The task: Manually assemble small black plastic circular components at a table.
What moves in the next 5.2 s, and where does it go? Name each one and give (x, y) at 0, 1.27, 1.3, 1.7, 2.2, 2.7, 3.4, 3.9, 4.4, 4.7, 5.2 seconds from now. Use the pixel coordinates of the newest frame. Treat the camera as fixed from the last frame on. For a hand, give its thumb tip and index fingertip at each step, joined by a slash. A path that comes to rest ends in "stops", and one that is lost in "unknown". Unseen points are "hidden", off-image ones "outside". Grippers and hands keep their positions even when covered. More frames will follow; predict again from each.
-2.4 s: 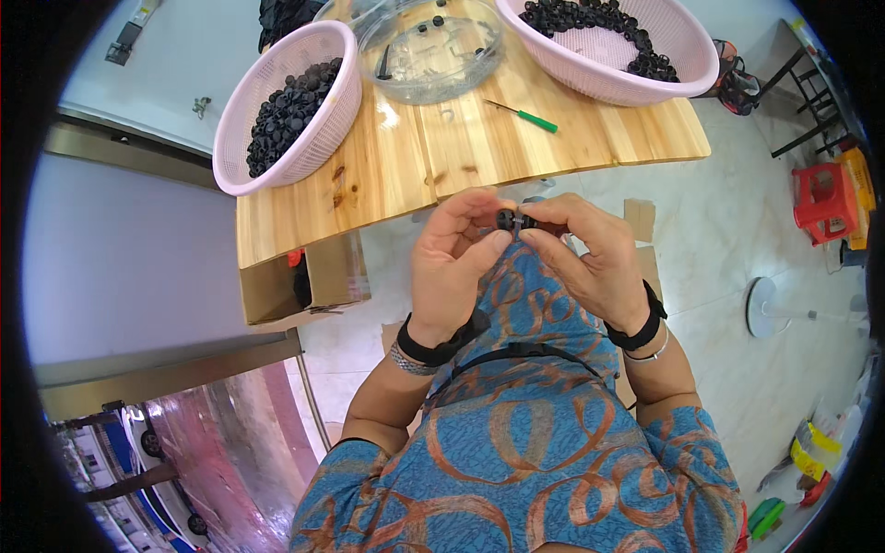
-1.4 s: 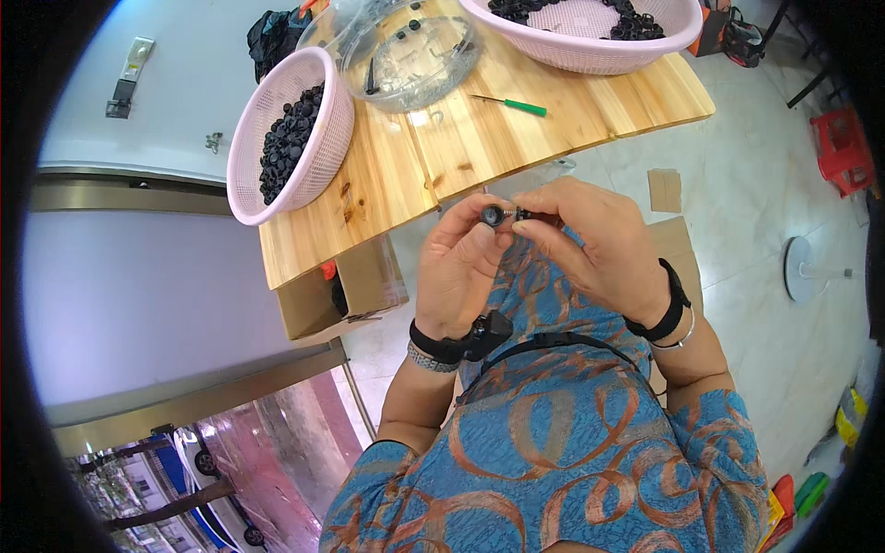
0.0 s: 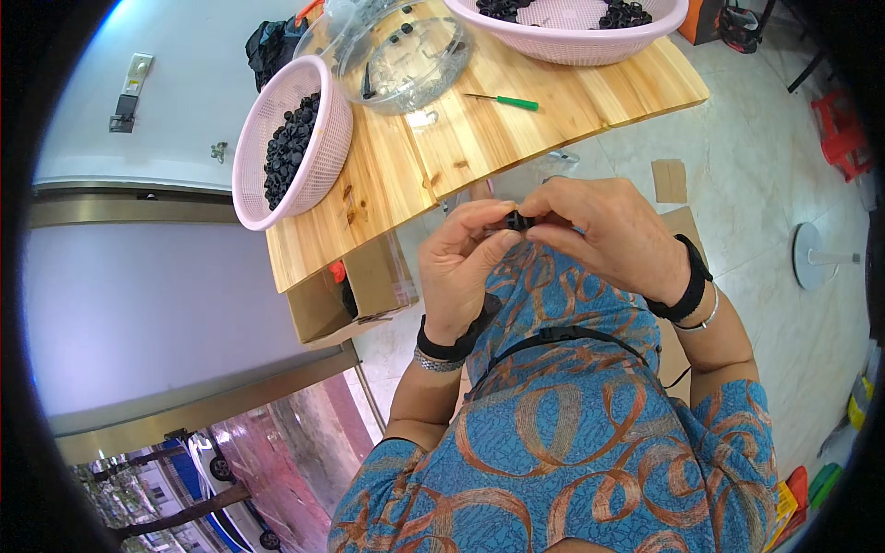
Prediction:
black round plastic housing: (514, 221) (532, 256) (532, 256) (510, 233) (488, 220) (494, 237) (484, 245) (478, 223) (486, 221) (481, 220) (499, 238)
left hand: (512, 238)/(507, 210) (515, 265)/(513, 251) (515, 264)/(513, 251) (494, 245)/(496, 228) (469, 230)/(472, 202) (477, 250)/(479, 231) (456, 230)/(514, 250) (440, 213)/(484, 252) (456, 219)/(492, 233) (463, 233)/(489, 218) (494, 260)/(500, 223)
right hand: (539, 234)/(546, 214) (542, 280)/(544, 246) (541, 279)/(543, 245) (523, 253)/(516, 228) (501, 235)/(488, 208) (503, 254)/(495, 234) (492, 255)/(475, 242) (492, 221)/(462, 214) (502, 230)/(472, 209) (507, 237)/(483, 199) (514, 250)/(487, 202)

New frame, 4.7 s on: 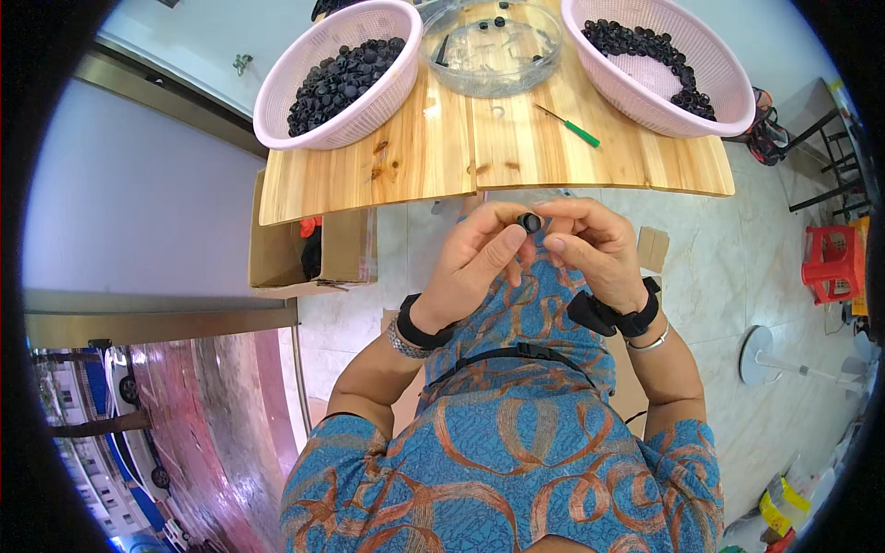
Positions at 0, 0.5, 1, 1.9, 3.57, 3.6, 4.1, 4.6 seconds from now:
black round plastic housing: (530, 223) (542, 245) (542, 267) (529, 251) (461, 142) (467, 140) (504, 169) (499, 186)
left hand: (510, 228)/(532, 224) (537, 263)/(548, 232) (527, 269)/(552, 256) (530, 267)/(539, 237) (461, 150)/(471, 126) (466, 151)/(475, 126) (488, 153)/(504, 173) (479, 153)/(506, 205)
right hand: (550, 246)/(539, 205) (549, 260)/(538, 209) (533, 288)/(536, 246) (571, 242)/(582, 200) (491, 183)/(497, 141) (493, 178)/(499, 137) (514, 188)/(521, 162) (490, 205)/(522, 189)

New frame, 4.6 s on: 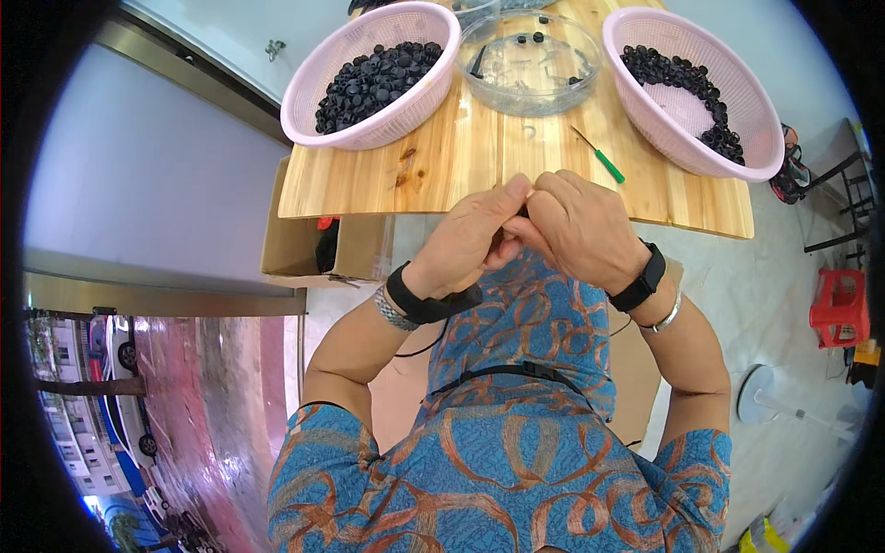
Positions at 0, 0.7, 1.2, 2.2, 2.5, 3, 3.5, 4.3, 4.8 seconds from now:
black round plastic housing: (524, 212) (498, 173) (488, 171) (506, 162) (506, 159) (510, 149) (515, 138) (512, 141) (511, 150)
green-handled screwdriver: (600, 155) (600, 155) (598, 159) (528, 194) (532, 196) (549, 184) (535, 172) (537, 172) (551, 172)
left hand: (509, 176)/(529, 231) (485, 157)/(506, 192) (463, 161)/(499, 179) (486, 153)/(511, 168) (489, 147)/(510, 169) (507, 151)/(514, 172) (495, 129)/(524, 153) (486, 132)/(516, 162) (486, 134)/(517, 170)
right hand: (514, 229)/(547, 216) (560, 162)/(576, 163) (601, 167)/(605, 163) (529, 209)/(517, 172) (537, 200)/(524, 164) (549, 192)/(531, 157) (533, 173)/(527, 141) (531, 174)/(520, 150) (549, 178)/(528, 152)

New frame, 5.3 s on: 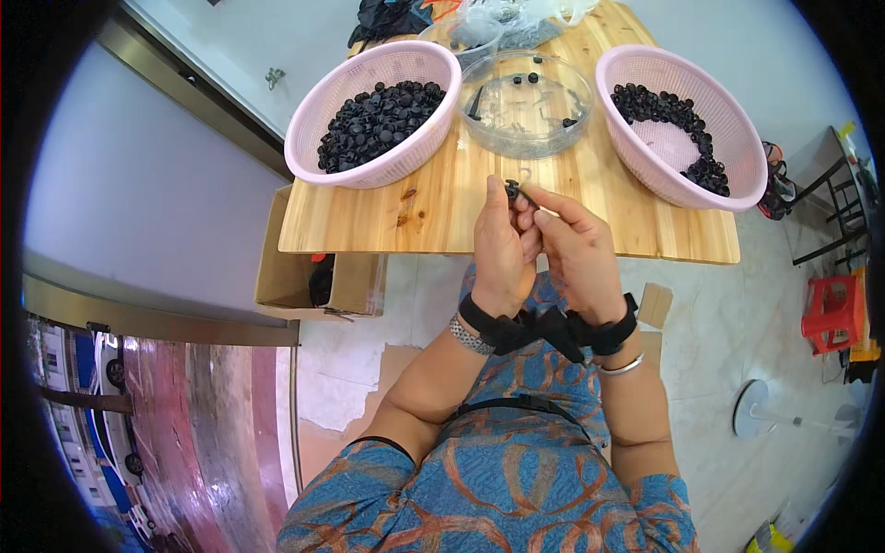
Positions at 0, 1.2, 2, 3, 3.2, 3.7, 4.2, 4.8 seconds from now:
black round plastic housing: (512, 189) (495, 195) (539, 267) hidden hidden (539, 276) (363, 9) hidden
green-handled screwdriver: (546, 214) (579, 208) (585, 199) stops
left hand: (486, 180)/(518, 207) (474, 173)/(500, 219) (523, 230)/(534, 288) (529, 267)/(544, 317) (534, 271)/(547, 317) (526, 244)/(527, 292) (366, 11)/(377, 5) (401, 35)/(408, 33)
right hand: (544, 213)/(529, 193) (575, 211)/(559, 188) (529, 290)/(545, 259) (541, 285)/(565, 279) (545, 293)/(573, 282) (549, 283)/(563, 268) (609, 231)/(621, 231) (613, 239)/(625, 238)

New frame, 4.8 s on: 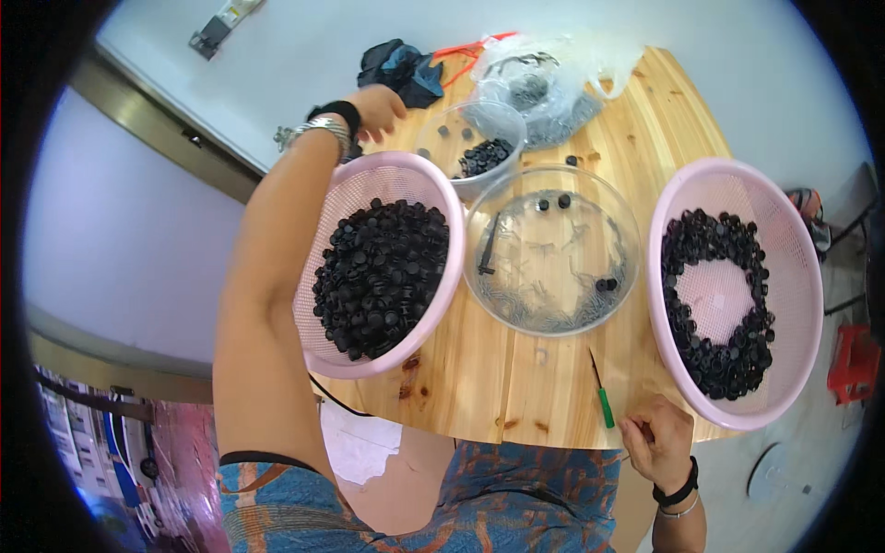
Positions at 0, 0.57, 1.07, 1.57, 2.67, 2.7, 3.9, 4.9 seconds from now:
small black plastic disc insert: hidden hidden hidden hidden (469, 218) (456, 263) (471, 459) (500, 438)
left hand: (392, 124)/(402, 115) (444, 148)/(455, 135) (460, 147)/(461, 151) (464, 154)/(469, 152) (441, 213)/(484, 197) (422, 262)/(463, 241) (459, 464)/(470, 449) (481, 443)/(495, 424)
right hand: (624, 417)/(637, 420) (610, 426)/(622, 425) (615, 419)/(627, 417) (616, 413)/(629, 416) (563, 296)/(574, 285) (559, 298)/(567, 286) (549, 276)/(549, 272) (549, 283)/(555, 278)

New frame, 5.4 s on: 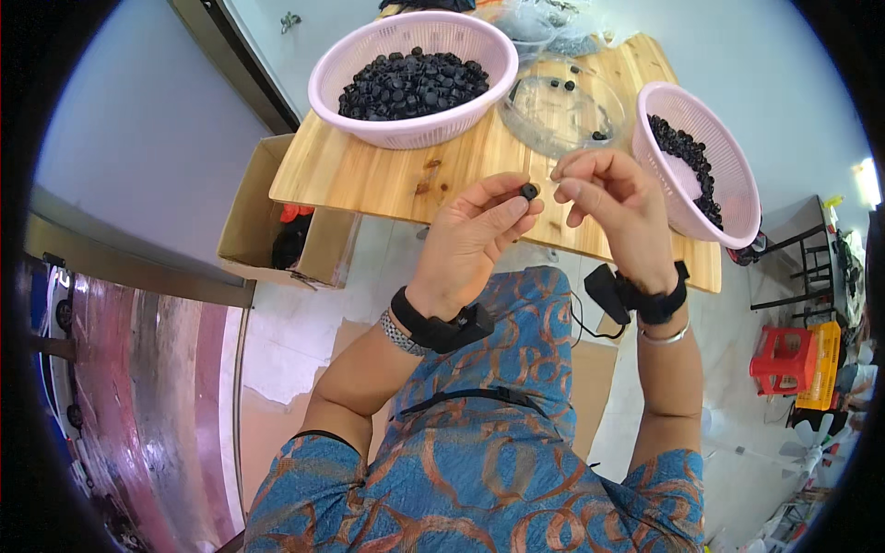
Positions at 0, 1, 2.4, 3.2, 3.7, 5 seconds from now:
small black plastic disc insert: (528, 191) (572, 222) (716, 318) (727, 321) (723, 313) (636, 293)
tiny metal spring: (550, 178) (574, 221) (717, 317) (728, 320) (724, 310) (630, 288)
black round plastic housing: hidden hidden hidden hidden (676, 237) (614, 278)
left hand: (515, 202)/(523, 181) (556, 228)/(566, 213) (661, 148)/(668, 149) (689, 149)/(692, 140) (669, 250)/(678, 228) (605, 284)/(613, 256)
right hand: (573, 182)/(571, 174) (593, 243)/(600, 217) (716, 326)/(721, 310) (731, 333)/(735, 309) (725, 326)/(729, 304) (632, 307)/(637, 283)

